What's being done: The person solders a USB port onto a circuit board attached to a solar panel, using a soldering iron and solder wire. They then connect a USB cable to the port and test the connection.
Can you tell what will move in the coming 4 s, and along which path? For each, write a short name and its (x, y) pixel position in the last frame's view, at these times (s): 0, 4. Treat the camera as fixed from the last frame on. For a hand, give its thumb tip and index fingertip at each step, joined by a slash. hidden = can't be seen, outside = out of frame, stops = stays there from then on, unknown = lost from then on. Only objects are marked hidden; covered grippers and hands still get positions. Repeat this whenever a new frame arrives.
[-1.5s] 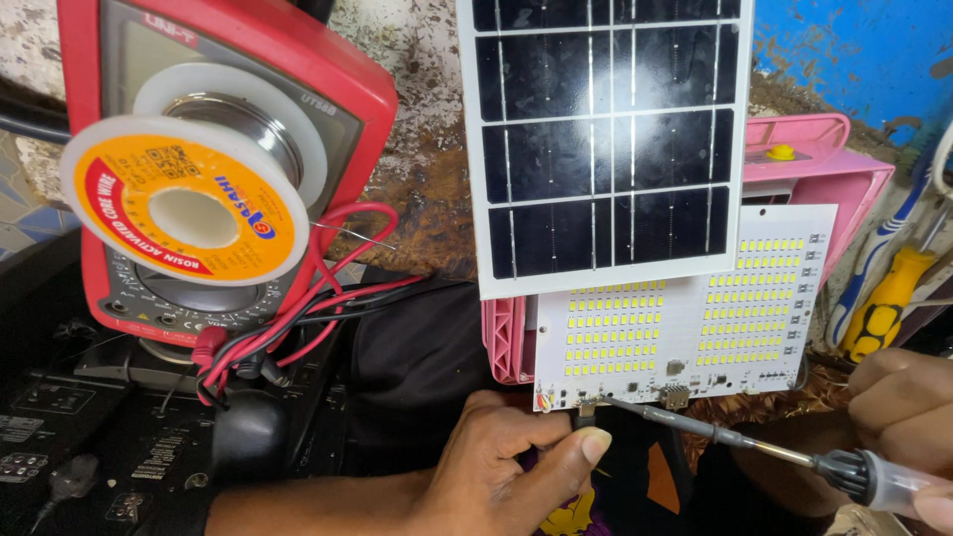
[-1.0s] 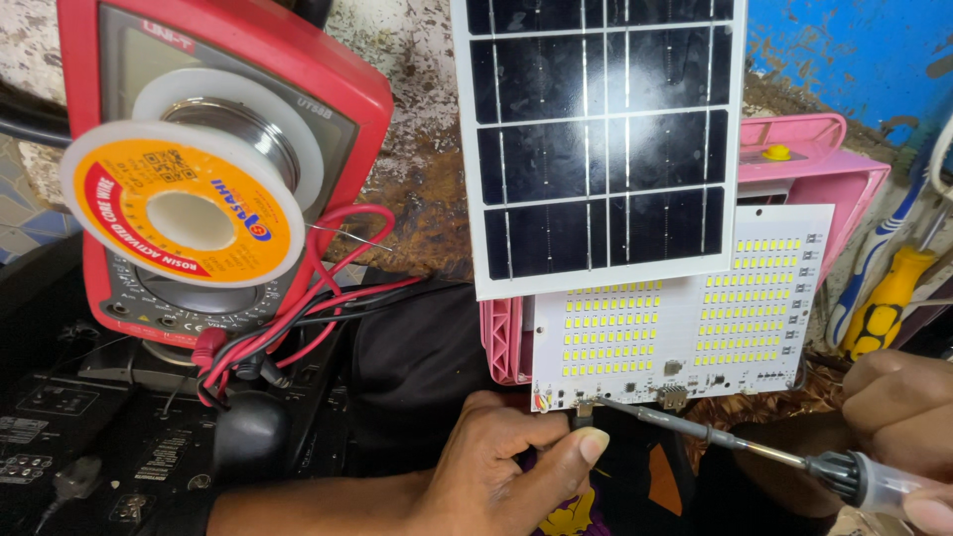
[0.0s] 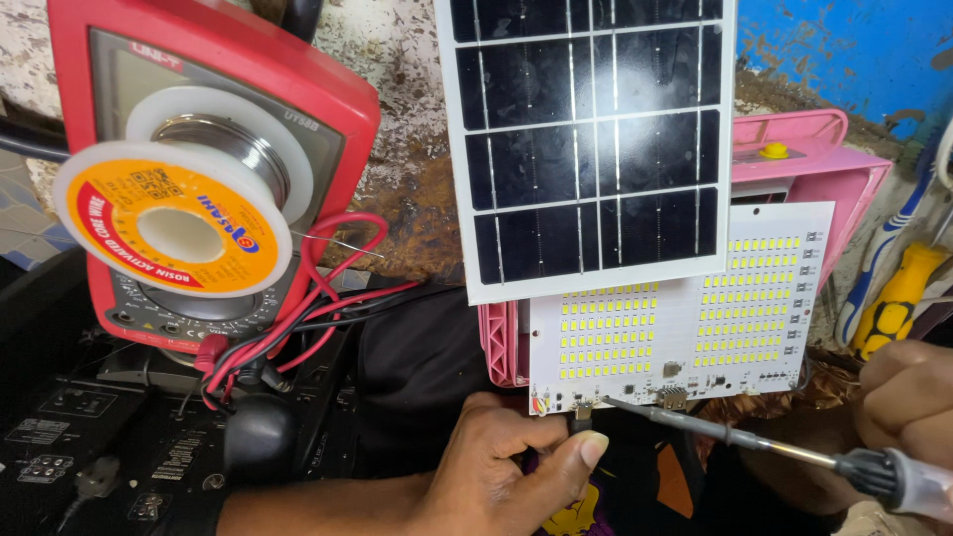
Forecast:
soldering iron: (846, 466) (818, 481)
left hand: (601, 445)/(538, 497) (607, 447)/(559, 509)
right hand: (857, 458)/(904, 464) (864, 456)/(880, 435)

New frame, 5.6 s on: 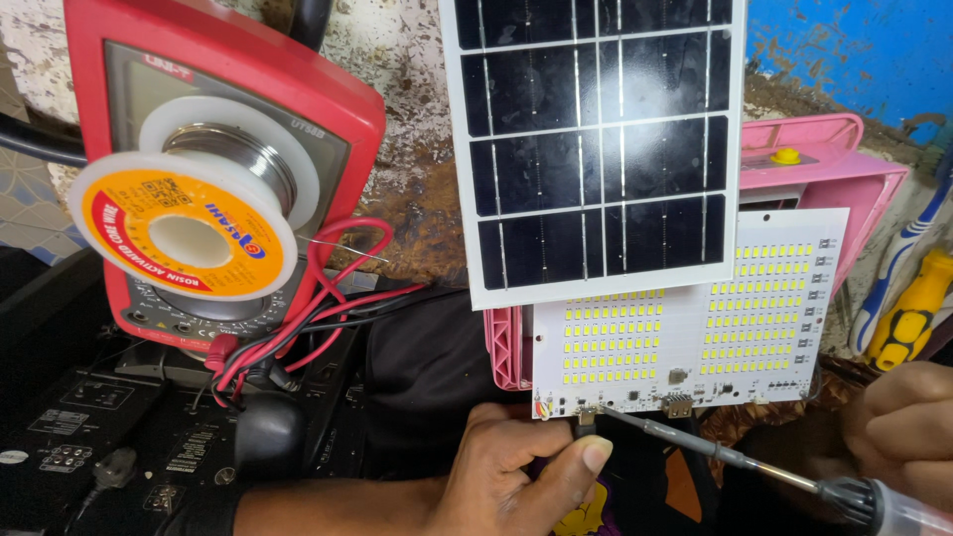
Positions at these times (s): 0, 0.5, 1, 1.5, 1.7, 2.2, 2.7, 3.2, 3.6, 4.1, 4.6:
soldering iron: (826, 490) (823, 486) (826, 489) (847, 496) (845, 491) (841, 490) (840, 489) (844, 491) (846, 485) (843, 481) (841, 510)
black USB plug with cable stub: (585, 429) (586, 427) (589, 432) (593, 432) (594, 431) (593, 431) (600, 434) (599, 438) (599, 442) (598, 443) (603, 436)
left hand: (604, 447)/(535, 499) (605, 448)/(554, 508) (605, 451)/(558, 511) (611, 451)/(573, 512) (613, 449)/(576, 515) (612, 451)/(574, 516) (615, 460)/(598, 508) (608, 467)/(595, 511) (610, 472)/(595, 514) (610, 474)/(592, 513) (609, 464)/(604, 499)
right hand: (928, 418)/(935, 400) (897, 413)/(896, 408) (927, 439)/(923, 416) outside outside (952, 417)/outside (948, 425)/outside (951, 436)/outside (937, 446)/(950, 414) (946, 486)/(947, 453) outside

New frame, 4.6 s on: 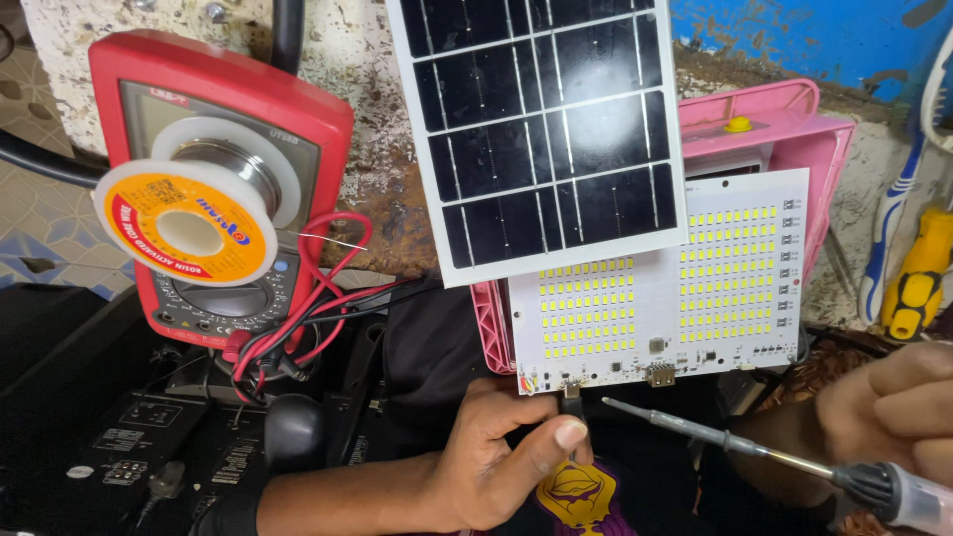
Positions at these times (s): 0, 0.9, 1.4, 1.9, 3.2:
soldering iron: (838, 475) (795, 468) (801, 476) (804, 471) (869, 533)
black USB plug with cable stub: (572, 404) (569, 404) (570, 404) (570, 404) (546, 422)
left hand: (578, 429)/(583, 469) (574, 422)/(586, 461) (574, 425)/(585, 463) (572, 427)/(584, 463) (487, 490)/(515, 493)
right hand: (952, 386)/outside (907, 389)/(935, 377) (917, 395)/(931, 390) (913, 389)/(929, 381) outside

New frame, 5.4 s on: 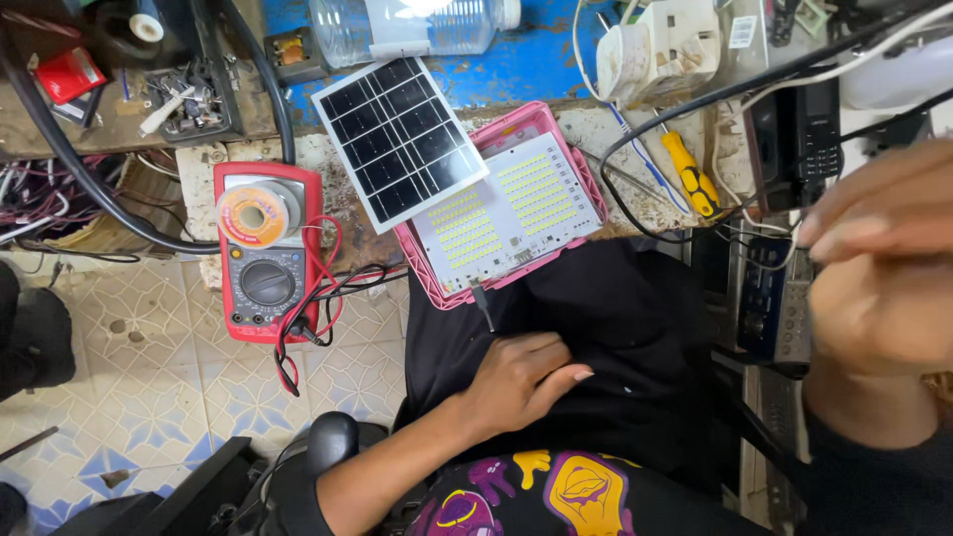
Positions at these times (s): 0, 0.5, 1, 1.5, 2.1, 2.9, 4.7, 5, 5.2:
white LED circuit board: (502, 213) (502, 213) (502, 213) (502, 213) (502, 213) (502, 213) (504, 208) (505, 204) (546, 238)
left hand: (587, 378)/(552, 386) (594, 377)/(560, 387) (589, 388)/(560, 402) (582, 387)/(550, 410) (583, 398)/(559, 414) (630, 428)/(635, 436) (555, 273)/(542, 245) (540, 290)/(575, 267) (544, 280)/(561, 265)
right hand: (893, 288)/(835, 245) (610, 326)/(583, 320) (598, 319)/(575, 324) (606, 338)/(586, 335) (605, 338)/(612, 339) (676, 360)/(691, 358) (499, 274)/(482, 277) (496, 264)/(482, 276) (588, 280)/(560, 299)

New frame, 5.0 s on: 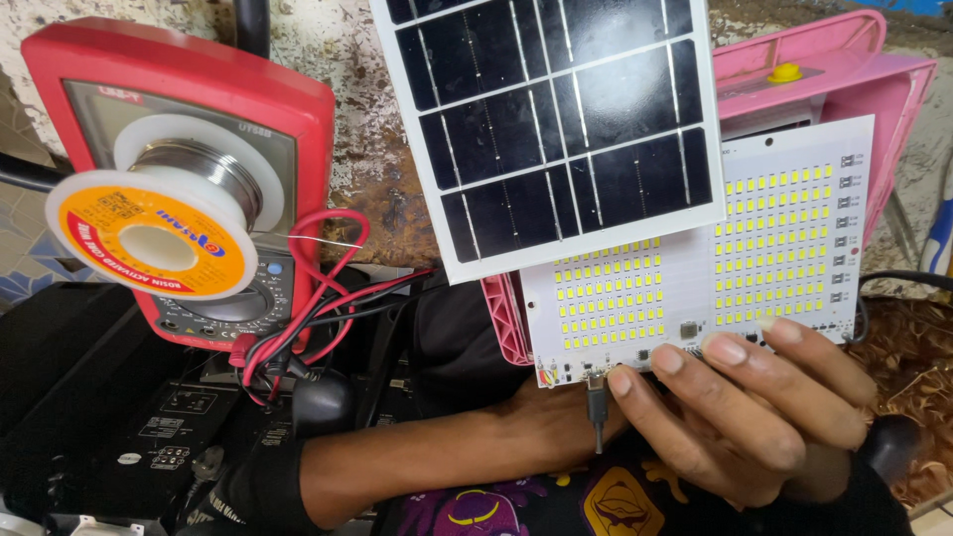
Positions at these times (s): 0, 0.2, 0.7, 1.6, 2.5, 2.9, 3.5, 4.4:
white LED circuit board: (692, 262) (692, 262) (695, 243) (688, 239) stops
left hand: (665, 366)/(722, 330) (690, 380)/(714, 343) (656, 387)/(676, 340) (645, 423)/(625, 409) (649, 436)/(600, 425) (672, 497)/(609, 460) outside (448, 356)/(461, 367)
right hand: (658, 411)/(613, 391) (750, 387)/(687, 383) (676, 418)/(630, 397) (679, 425)/(722, 455) (699, 342)/(663, 346) (699, 346)/(659, 341) (715, 352)/(692, 331) (776, 401)/(786, 340)

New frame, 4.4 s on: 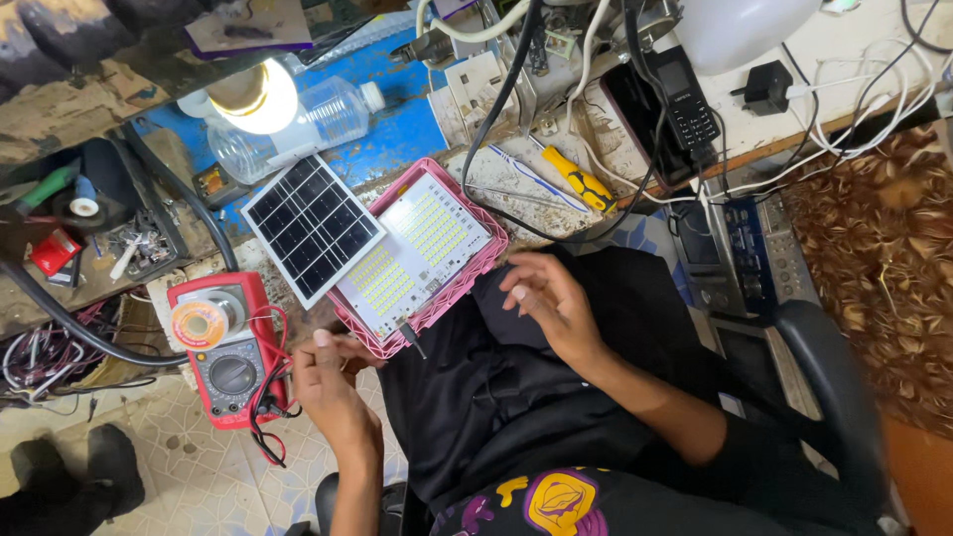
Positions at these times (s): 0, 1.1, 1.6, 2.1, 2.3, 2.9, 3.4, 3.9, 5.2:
white LED circuit board: (410, 258) (399, 247) (393, 245) (392, 241) (393, 237) (392, 240) (407, 248) (410, 261) (410, 261)
small white-framed solar panel: (313, 228) (313, 228) (313, 228) (313, 228) (313, 228) (313, 228) (313, 228) (308, 221) (285, 254)
left hand: (319, 344)/(339, 357) (383, 342)/(351, 325) (359, 332)/(350, 329) (353, 318)/(332, 317) (355, 315)/(333, 314) (354, 321)/(335, 322) (388, 335)/(375, 332) (293, 298)/(291, 258) (326, 355)/(333, 316)
right hand: (517, 299)/(511, 271) (481, 242)/(484, 231) (473, 229)/(480, 219) (479, 212)/(484, 213) (478, 208)/(478, 208) (484, 226)/(477, 209) (496, 268)/(495, 221) (491, 322)/(481, 305) (500, 307)/(476, 321)

